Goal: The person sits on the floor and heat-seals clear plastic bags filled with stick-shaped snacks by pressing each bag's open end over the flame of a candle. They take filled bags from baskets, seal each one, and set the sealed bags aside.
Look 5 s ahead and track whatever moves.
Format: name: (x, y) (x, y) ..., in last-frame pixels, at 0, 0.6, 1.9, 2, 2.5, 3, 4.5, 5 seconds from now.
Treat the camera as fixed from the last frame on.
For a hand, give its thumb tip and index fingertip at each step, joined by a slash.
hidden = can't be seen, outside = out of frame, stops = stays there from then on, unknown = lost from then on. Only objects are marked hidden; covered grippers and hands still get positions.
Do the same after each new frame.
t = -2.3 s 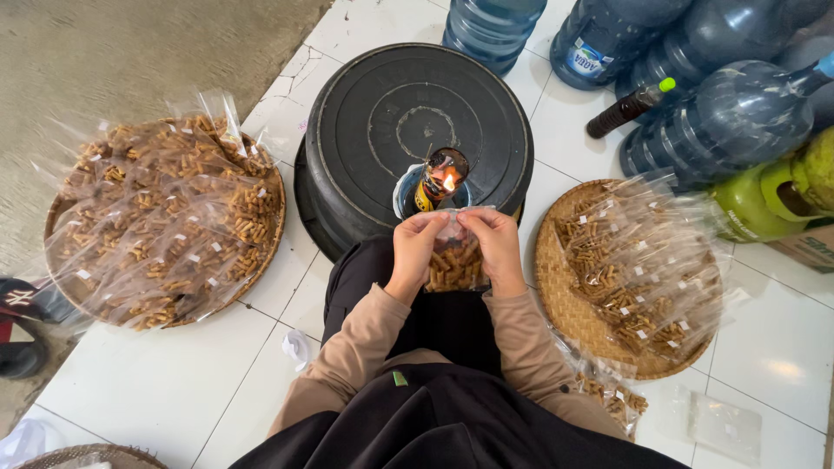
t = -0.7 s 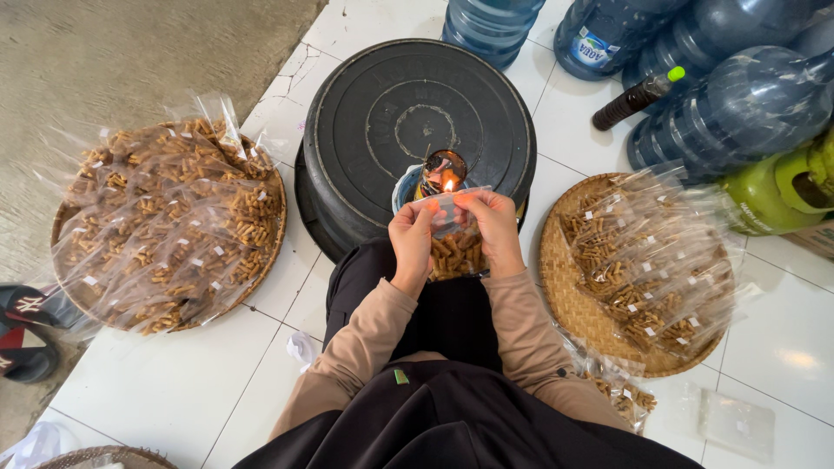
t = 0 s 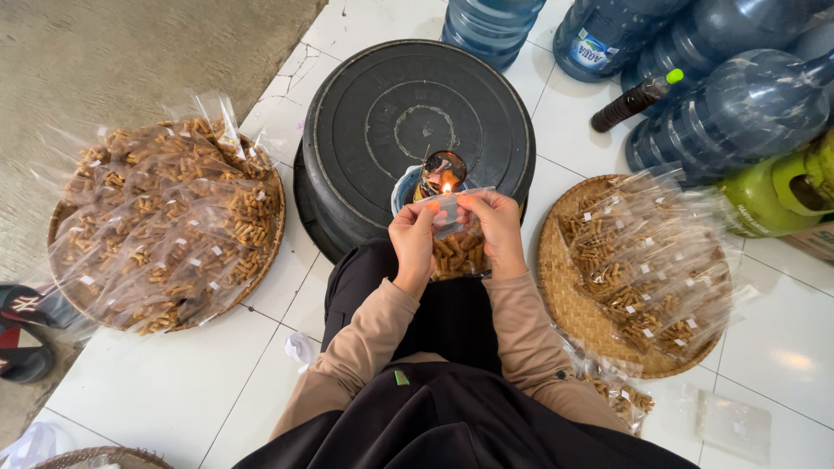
clear plastic bag of stick snacks: (456, 240) (458, 238) (465, 237) (465, 237) (468, 237) (468, 237) (480, 236) (478, 235)
left hand: (433, 202)/(432, 205) (432, 201)/(432, 205) (432, 202)/(436, 202) (432, 201)/(435, 202) (433, 202)/(433, 206) (433, 202)/(436, 204) (445, 196)/(448, 200) (442, 197)/(446, 202)
right hand: (464, 196)/(461, 200) (468, 196)/(464, 197) (474, 193)/(470, 196) (473, 193)/(471, 196) (475, 194)/(473, 199) (477, 195)/(474, 197) (492, 194)/(492, 198) (488, 195)/(488, 197)

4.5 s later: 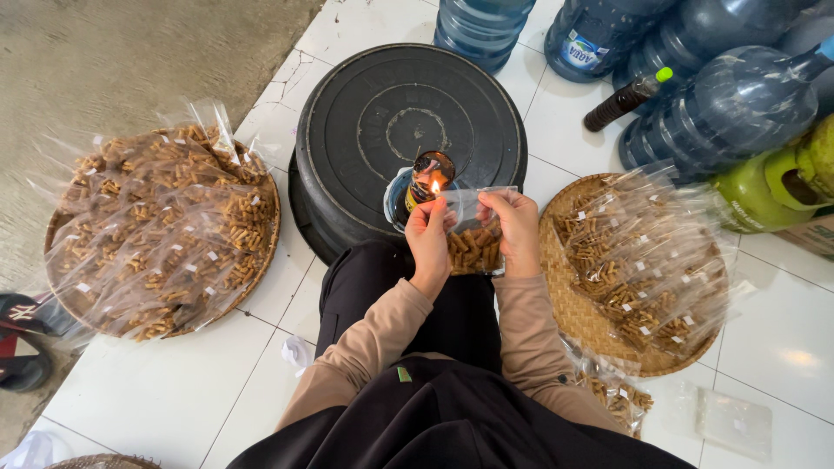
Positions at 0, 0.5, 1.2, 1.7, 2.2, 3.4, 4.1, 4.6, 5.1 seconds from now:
clear plastic bag of stick snacks: (473, 236) (471, 235) (468, 236) (461, 236) (454, 236) (452, 299) (462, 312) stops
left hand: (437, 197)/(441, 201) (435, 198)/(439, 203) (430, 198)/(434, 202) (423, 200)/(427, 205) (414, 203)/(418, 207) (371, 400)/(403, 278) (387, 427)/(431, 308) (411, 417)/(435, 301) (441, 416)/(445, 290)
right hand: (484, 194)/(484, 198) (480, 195)/(480, 197) (477, 194)/(476, 197) (470, 194)/(468, 197) (461, 194)/(459, 196) (475, 281)/(477, 285) (488, 295)/(492, 299) (486, 295)/(490, 299) (482, 302)/(486, 303)

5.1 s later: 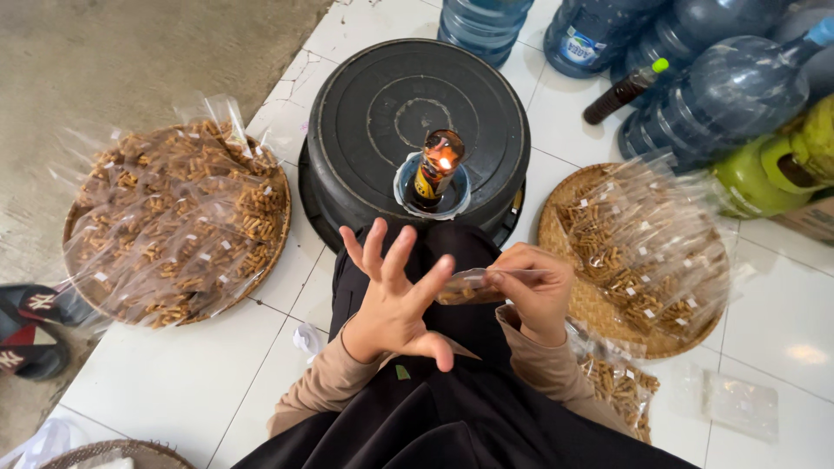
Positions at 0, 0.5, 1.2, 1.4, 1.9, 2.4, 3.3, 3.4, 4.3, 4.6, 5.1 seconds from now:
clear plastic bag of stick snacks: (474, 287) (512, 305) (597, 366) hidden hidden hidden hidden hidden hidden hidden hidden
clear plastic bag of stick snacks: hidden hidden hidden hidden (619, 252) (522, 288) (458, 274) (459, 275) (437, 293) (435, 289) (435, 285)
left hand: (458, 370)/(459, 253) (501, 287)/(504, 254) (512, 302)/(515, 284) (515, 296)/(512, 293) (525, 291)/(525, 288) (526, 297)/(523, 254) (421, 246)/(423, 217) (442, 260)/(443, 240) (423, 254)/(424, 252) (411, 252)/(418, 250) (415, 254)/(416, 241)
right hand: (492, 273)/(496, 275) (532, 293)/(533, 292) (608, 339)/(640, 346) (643, 280)/(639, 288) (609, 242)/(607, 248) (522, 287)/(536, 286) (447, 290)/(433, 251) (458, 264)/(434, 246) (476, 256)/(451, 248) (470, 249)/(464, 253) (471, 254)/(459, 245)

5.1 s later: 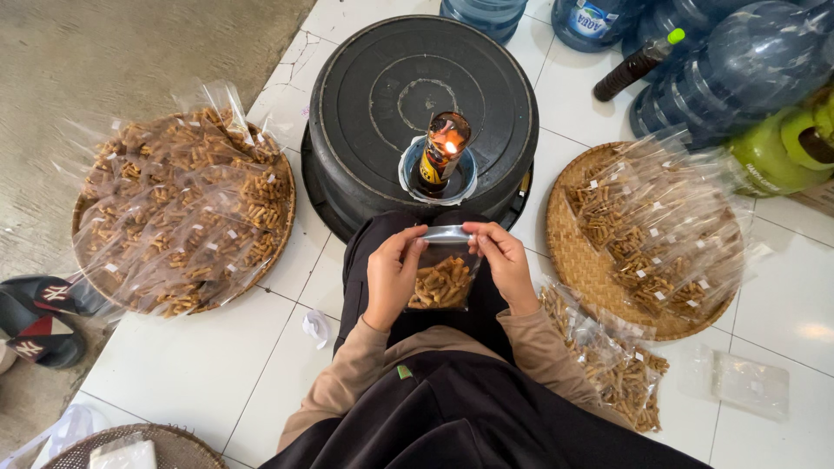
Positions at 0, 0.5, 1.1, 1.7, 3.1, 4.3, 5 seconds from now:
clear plastic bag of stick snacks: (442, 271) (439, 276) (438, 272) (437, 278) (445, 282) (442, 233) (439, 234)
left hand: (421, 241)/(422, 228) (424, 239)/(420, 237) (424, 228)/(424, 227) (436, 231)/(433, 235) (439, 250)/(431, 248) (428, 199)/(435, 195) (429, 199)/(430, 203)
right hand: (478, 239)/(466, 230) (465, 239)/(467, 235) (461, 233)/(463, 230) (452, 234)/(451, 232) (442, 240)/(443, 241) (460, 193)/(453, 188) (455, 193)/(446, 193)

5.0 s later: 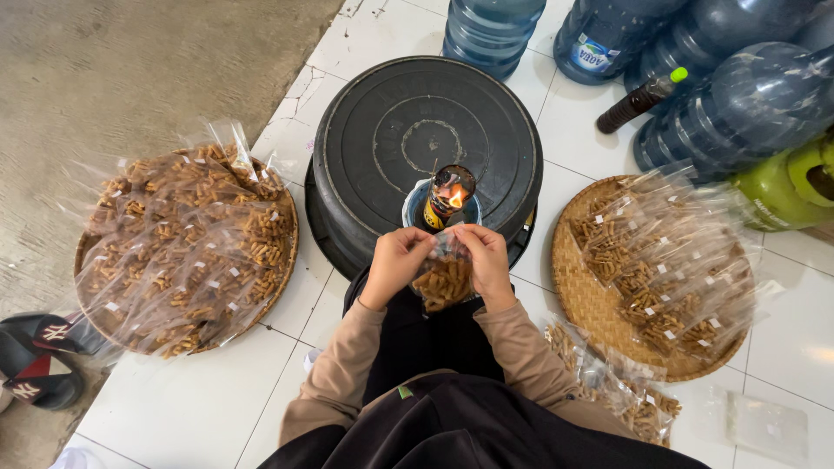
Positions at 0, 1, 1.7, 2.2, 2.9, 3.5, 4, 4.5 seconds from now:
clear plastic bag of stick snacks: (443, 274) (443, 258) (444, 257) (446, 256) (448, 255) (447, 257) (450, 254) (452, 252)
left hand: (433, 240)/(434, 242) (430, 228)/(431, 233) (432, 226)/(434, 231) (435, 224)/(437, 228) (435, 224)/(438, 229) (435, 230)/(436, 235) (438, 222)/(438, 230) (442, 220)/(443, 226)
right hand: (459, 231)/(449, 231) (462, 218)/(461, 217) (465, 216)/(464, 216) (467, 214)/(467, 213) (469, 214)/(469, 213) (467, 217)/(466, 217) (472, 213)/(472, 212) (475, 210)/(475, 211)

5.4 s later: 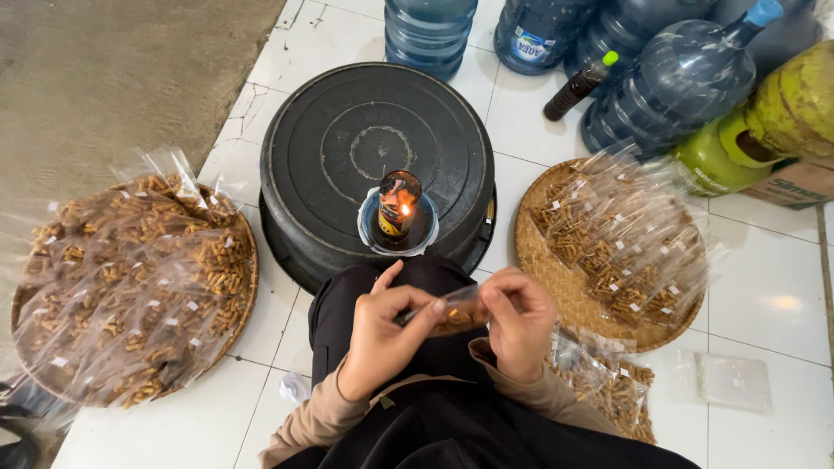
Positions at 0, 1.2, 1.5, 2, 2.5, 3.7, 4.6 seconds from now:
clear plastic bag of stick snacks: (456, 314) (415, 253) (416, 252) (418, 251) (419, 248) stops
left hand: (439, 305)/(435, 314) (397, 224)/(401, 230) (398, 224)/(399, 228) stops
right hand: (489, 290)/(491, 290) (432, 206)/(431, 208) (433, 207)/(431, 208) (434, 205)/(433, 207) (435, 202)/(435, 204) (443, 197)/(443, 200) (441, 198)/(441, 201)

